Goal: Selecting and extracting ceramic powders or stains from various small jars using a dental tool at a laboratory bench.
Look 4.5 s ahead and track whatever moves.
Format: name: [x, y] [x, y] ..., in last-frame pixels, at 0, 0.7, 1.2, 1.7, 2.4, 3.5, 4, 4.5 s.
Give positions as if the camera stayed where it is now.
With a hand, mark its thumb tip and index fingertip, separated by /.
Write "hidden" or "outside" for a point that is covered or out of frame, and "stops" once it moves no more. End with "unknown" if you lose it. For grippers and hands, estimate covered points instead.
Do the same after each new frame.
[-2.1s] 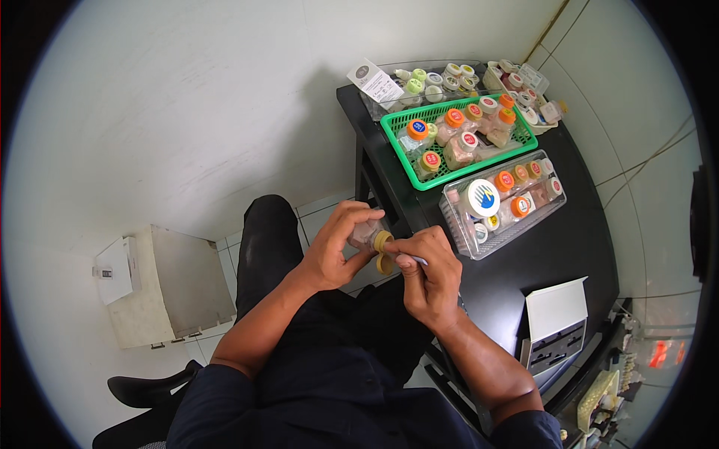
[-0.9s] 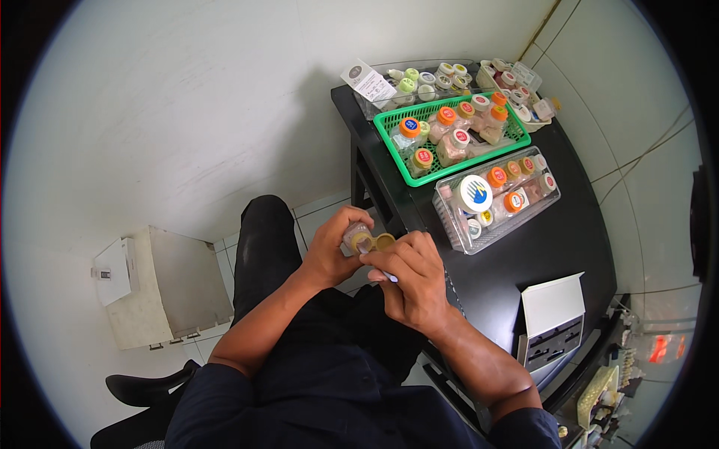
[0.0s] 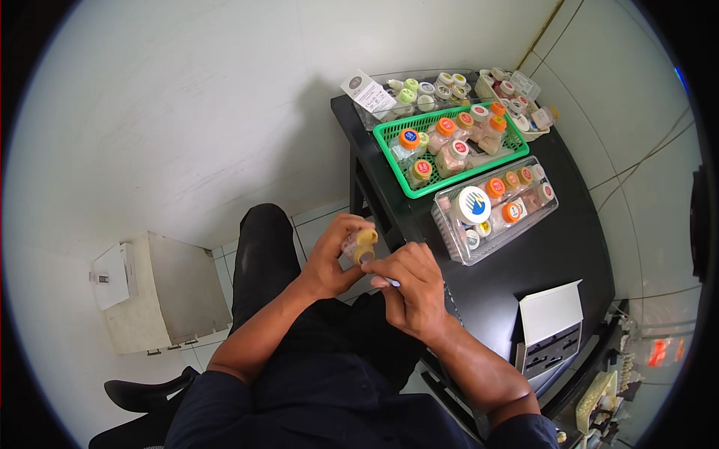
clear powder jar with yellow flip cap: [359, 248] [361, 247] [361, 243] [359, 240] [347, 237] [459, 122] [459, 139] hidden
slim metal dental spatula: [385, 278] [382, 276] [396, 258] [396, 256] [391, 260] hidden hidden hidden
left hand: [374, 259]/[365, 224] [378, 265]/[375, 232] [375, 260]/[371, 229] [372, 267]/[366, 228] [316, 209]/[360, 226] [462, 140]/[473, 106] [459, 151]/[464, 126] [473, 133]/[477, 109]
right hand: [376, 276]/[368, 263] [376, 277]/[369, 264] [385, 264]/[384, 254] [386, 260]/[382, 246] [388, 263]/[382, 248] [331, 297]/[336, 296] [328, 294]/[331, 295] [328, 293]/[332, 293]

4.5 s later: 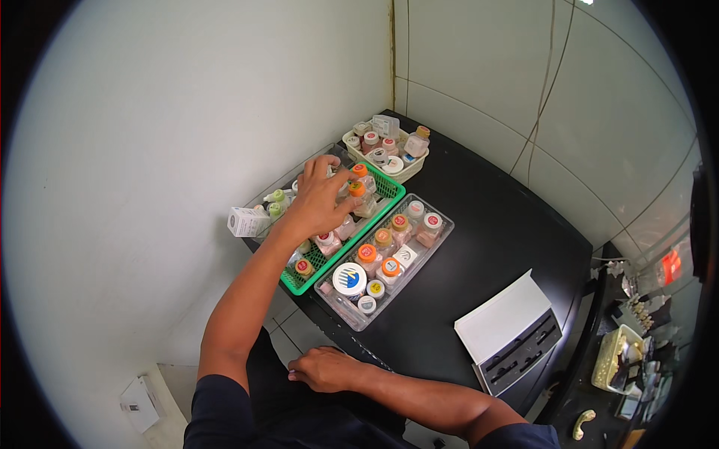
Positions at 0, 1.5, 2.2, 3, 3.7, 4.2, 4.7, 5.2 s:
clear powder jar with orange flip cap: [362, 199] [279, 341] [299, 334] [301, 335] [298, 333] [296, 333] [297, 333] [304, 329]
left hand: [354, 202]/[349, 178] [259, 321]/[282, 316] [307, 344]/[282, 308] [312, 341]/[291, 322] [306, 339]/[286, 320] [300, 338]/[284, 313] [305, 339]/[291, 317] [311, 343]/[290, 321]
right hand: [290, 378]/[298, 376] [303, 354]/[297, 348] [305, 353]/[294, 346] [303, 365]/[291, 356] [303, 360]/[288, 350] [306, 361]/[290, 352] [305, 357]/[294, 353] [306, 352]/[296, 346]

